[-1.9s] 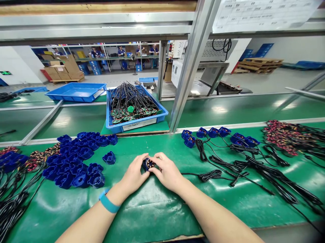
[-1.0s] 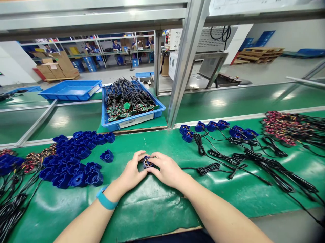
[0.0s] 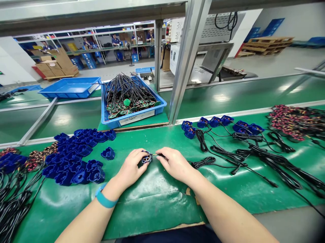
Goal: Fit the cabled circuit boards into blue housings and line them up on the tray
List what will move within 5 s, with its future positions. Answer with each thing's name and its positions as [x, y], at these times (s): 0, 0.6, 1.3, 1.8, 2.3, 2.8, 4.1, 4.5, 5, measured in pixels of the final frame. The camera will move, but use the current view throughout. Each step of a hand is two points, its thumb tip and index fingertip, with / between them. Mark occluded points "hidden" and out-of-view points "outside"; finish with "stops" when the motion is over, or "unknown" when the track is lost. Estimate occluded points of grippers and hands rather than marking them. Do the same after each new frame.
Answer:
blue housing with cabled circuit board: [146, 159] [147, 156] [148, 156] [148, 154] [151, 162] stops
left hand: [148, 163]/[150, 157] [148, 163]/[147, 154] [149, 166]/[148, 153] [149, 164]/[148, 147] [154, 170]/[149, 153] [154, 168]/[154, 159] [156, 169]/[154, 158] stops
right hand: [158, 158]/[155, 156] [154, 164]/[153, 157] [152, 166]/[152, 161] [160, 161]/[158, 158] [160, 154]/[157, 152] [162, 155]/[159, 157] [159, 157]/[159, 158] [158, 158]/[159, 159] [155, 159]/[157, 154]

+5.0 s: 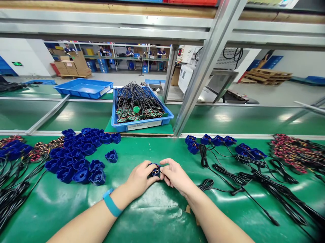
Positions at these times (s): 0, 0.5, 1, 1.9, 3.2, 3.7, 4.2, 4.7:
blue housing with cabled circuit board: [156, 171] [155, 172] [153, 173] [153, 172] [156, 168] [148, 157] [202, 143] [226, 139]
left hand: [159, 178]/[158, 169] [158, 178]/[158, 171] [158, 180]/[158, 170] [159, 180]/[157, 169] [155, 173]/[155, 163] [151, 162]/[149, 154] [197, 151]/[203, 137] [221, 146]/[222, 137]
right hand: [159, 168]/[160, 164] [157, 168]/[156, 161] [156, 172]/[154, 167] [156, 170]/[156, 170] [153, 176]/[155, 164] [176, 180]/[183, 161] [219, 182]/[226, 182] [244, 186]/[248, 186]

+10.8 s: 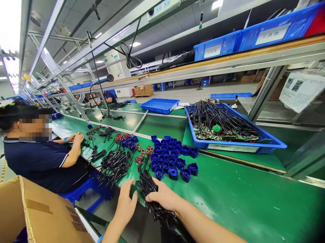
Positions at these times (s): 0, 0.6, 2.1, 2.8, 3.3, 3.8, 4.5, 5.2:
bundle of black cabled circuit boards: [151, 190] [186, 219] outside outside stops
blue plastic housing: hidden hidden [274, 177] [277, 174] [220, 191] [221, 191] [242, 204] [239, 201]
round circuit board with black cable: hidden hidden hidden [240, 185] [241, 183] [245, 206] [244, 204] [239, 201]
left hand: [136, 190]/[135, 180] [150, 201]/[151, 174] [248, 198]/[235, 168] [229, 200]/[224, 184] [224, 196]/[220, 181] [226, 196]/[220, 182] [242, 212]/[245, 195] [243, 209]/[243, 201]
right hand: [149, 200]/[143, 183] outside/[181, 224] outside [277, 172]/[277, 167] [236, 192]/[235, 180] [246, 214]/[241, 198] [250, 213]/[242, 199] [265, 217]/[261, 214]

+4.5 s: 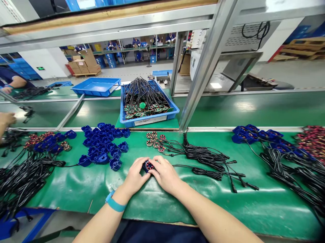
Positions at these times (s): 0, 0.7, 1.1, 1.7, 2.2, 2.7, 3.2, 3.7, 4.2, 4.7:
blue plastic housing: [147, 166] [147, 164] [146, 163] [146, 163] [147, 165] [153, 170] stops
round circuit board with black cable: [149, 165] [147, 164] [146, 163] [147, 162] [147, 164] [153, 170] stops
left hand: [149, 170]/[149, 159] [149, 168]/[149, 163] [148, 167]/[148, 162] [148, 167]/[147, 160] [149, 167]/[148, 161] [153, 175]/[154, 166] [153, 175]/[156, 165] [156, 174]/[156, 167] [158, 176]/[156, 166] [159, 176]/[156, 167]
right hand: [151, 170]/[148, 162] [159, 168]/[159, 166] [157, 166]/[156, 164] [157, 170]/[160, 173] [160, 165]/[160, 167] [160, 166]/[165, 173] [160, 164]/[167, 174] [159, 169]/[165, 178] [157, 169]/[165, 179] [156, 168]/[160, 177]

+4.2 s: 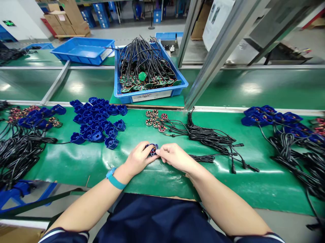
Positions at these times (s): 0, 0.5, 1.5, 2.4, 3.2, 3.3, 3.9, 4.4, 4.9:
blue plastic housing: [153, 150] [152, 151] [150, 151] [157, 145] [156, 140] [156, 140] [152, 145] [150, 146] [253, 144]
round circuit board with black cable: [153, 150] [152, 151] [150, 152] [157, 144] [156, 140] [156, 140] [152, 145] [150, 146] [253, 143]
left hand: [157, 156]/[155, 147] [157, 156]/[155, 148] [157, 157]/[156, 149] [156, 150]/[157, 142] [152, 146]/[154, 136] [151, 145]/[154, 136] [151, 148]/[155, 139] [150, 150]/[154, 141] [162, 204]/[170, 184]
right hand: [156, 150]/[164, 159] [155, 149]/[158, 157] [153, 151]/[162, 157] [156, 142]/[157, 143] [154, 147]/[155, 138] [153, 147]/[154, 138] [148, 152]/[153, 142] [148, 151]/[151, 141] [262, 146]/[255, 137]

